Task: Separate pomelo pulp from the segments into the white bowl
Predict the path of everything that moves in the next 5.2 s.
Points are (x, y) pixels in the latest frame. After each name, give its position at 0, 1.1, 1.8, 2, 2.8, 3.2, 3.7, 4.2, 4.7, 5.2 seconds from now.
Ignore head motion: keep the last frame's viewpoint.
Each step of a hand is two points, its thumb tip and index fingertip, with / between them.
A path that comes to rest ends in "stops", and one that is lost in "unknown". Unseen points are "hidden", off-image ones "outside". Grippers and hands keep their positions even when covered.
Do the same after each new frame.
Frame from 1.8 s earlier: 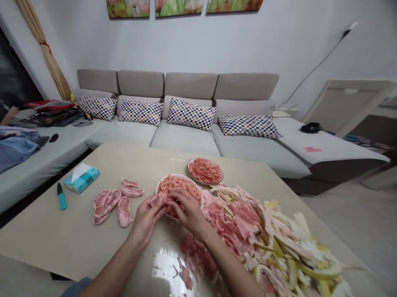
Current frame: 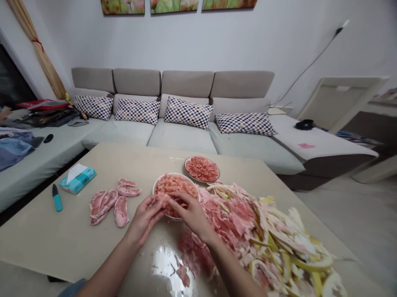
left hand: (163, 201)/(162, 197) (166, 200)/(162, 195) (165, 192)/(163, 191) (167, 194)/(164, 191) (172, 201)/(167, 197) (166, 197)/(166, 197) (165, 198)/(164, 199) (167, 200)/(168, 200) stops
right hand: (170, 200)/(167, 195) (167, 198)/(167, 198) (177, 192)/(175, 189) (174, 194)/(170, 191) (174, 198)/(175, 201) (178, 201)/(178, 203) (179, 199)/(173, 197) (172, 204)/(169, 199) (174, 200)/(172, 205) (172, 202)/(172, 203)

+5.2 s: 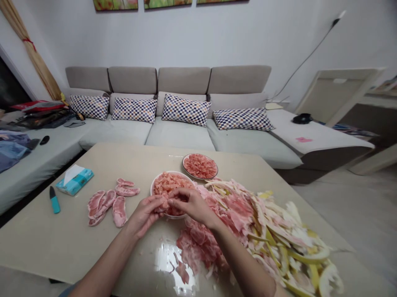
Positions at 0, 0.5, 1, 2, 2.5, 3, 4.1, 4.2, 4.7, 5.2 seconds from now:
pink pomelo segment: (163, 205) (165, 202) (165, 202) (164, 200) (155, 198) (155, 196) (144, 196) stops
left hand: (166, 199)/(166, 200) (164, 199)/(164, 197) (165, 200)/(166, 196) (163, 199)/(166, 201) (160, 192)/(161, 194) (168, 198)/(163, 192) (161, 195)/(152, 195) stops
right hand: (169, 201)/(169, 201) (176, 193)/(173, 190) (177, 194)/(172, 190) (173, 196)/(172, 198) (176, 192)/(174, 196) (173, 194)/(171, 198) (168, 199)/(171, 204) (172, 198)/(170, 198) (160, 197)/(157, 198) (162, 197)/(158, 194)

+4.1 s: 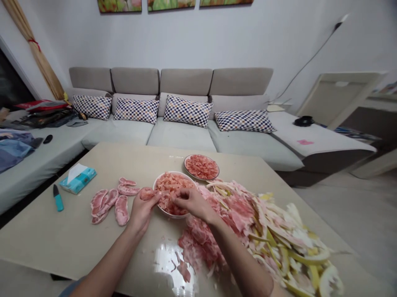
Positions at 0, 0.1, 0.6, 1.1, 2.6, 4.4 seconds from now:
pink pomelo segment: (148, 195) (145, 194) (149, 195) (148, 195) (149, 202) (140, 198)
left hand: (164, 194)/(155, 194) (161, 192)/(154, 193) (162, 194)/(155, 194) (161, 194)/(156, 193) (163, 205)/(159, 202) (153, 197)/(148, 197)
right hand: (171, 198)/(174, 203) (174, 197)/(173, 198) (163, 196)/(160, 197) (165, 196)/(161, 193) (209, 212)/(203, 210) (163, 229)/(164, 229)

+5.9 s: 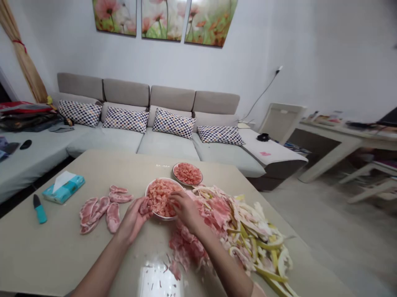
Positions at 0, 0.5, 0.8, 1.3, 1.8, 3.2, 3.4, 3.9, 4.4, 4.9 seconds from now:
pink pomelo segment: (145, 207) (143, 206) (156, 212) (167, 217) (171, 217) (171, 226) stops
left hand: (146, 199)/(148, 200) (142, 198)/(147, 199) (154, 205)/(159, 202) (163, 209)/(170, 206) (167, 212)/(175, 212) (174, 227)/(173, 218) (176, 226)/(172, 220) (178, 234)/(174, 228) (176, 230)/(172, 219) (169, 232)/(177, 229)
right hand: (172, 201)/(167, 199) (166, 189)/(165, 185) (179, 198)/(174, 195) (173, 220)/(172, 214) (178, 220)/(175, 219) (180, 234)/(174, 232) (179, 233)/(174, 235) (179, 235)/(177, 241) (179, 233)/(175, 234) (179, 231)/(175, 236)

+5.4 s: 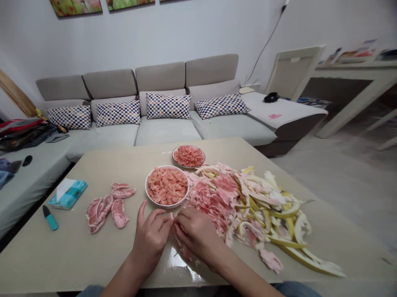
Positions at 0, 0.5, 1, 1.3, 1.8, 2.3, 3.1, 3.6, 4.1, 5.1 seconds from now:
left hand: (169, 225)/(178, 223) (170, 227)/(176, 225) (164, 214)/(165, 215) (160, 208)/(163, 210) (170, 215)/(171, 215) (167, 212)/(167, 215) (167, 213)/(168, 208) (168, 214)/(173, 209) (169, 216)/(171, 210) (167, 226)/(178, 220)

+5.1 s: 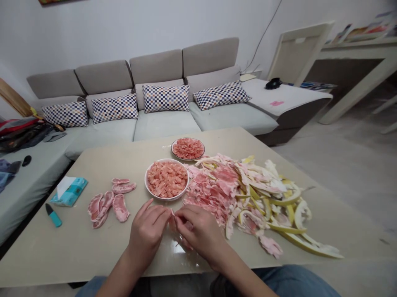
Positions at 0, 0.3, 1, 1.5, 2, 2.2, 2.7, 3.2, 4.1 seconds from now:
pink pomelo segment: (172, 218) (173, 221) (170, 225) (176, 219) (174, 219) (172, 219) (182, 221) (184, 231) (179, 233)
left hand: (167, 219)/(177, 213) (168, 220)/(176, 217) (165, 214)/(169, 215) (163, 205)/(166, 209) (171, 210)/(173, 214) (170, 210)/(172, 213) (178, 218)/(180, 212) (182, 229)/(187, 227) (176, 235)/(182, 237)
right hand: (178, 217)/(175, 221) (176, 216)/(177, 223) (178, 225)/(174, 227) (182, 213)/(181, 220) (181, 216)/(178, 218) (181, 219)/(176, 214) (188, 221)/(184, 222) (188, 228)/(186, 231) (182, 232)/(181, 235)

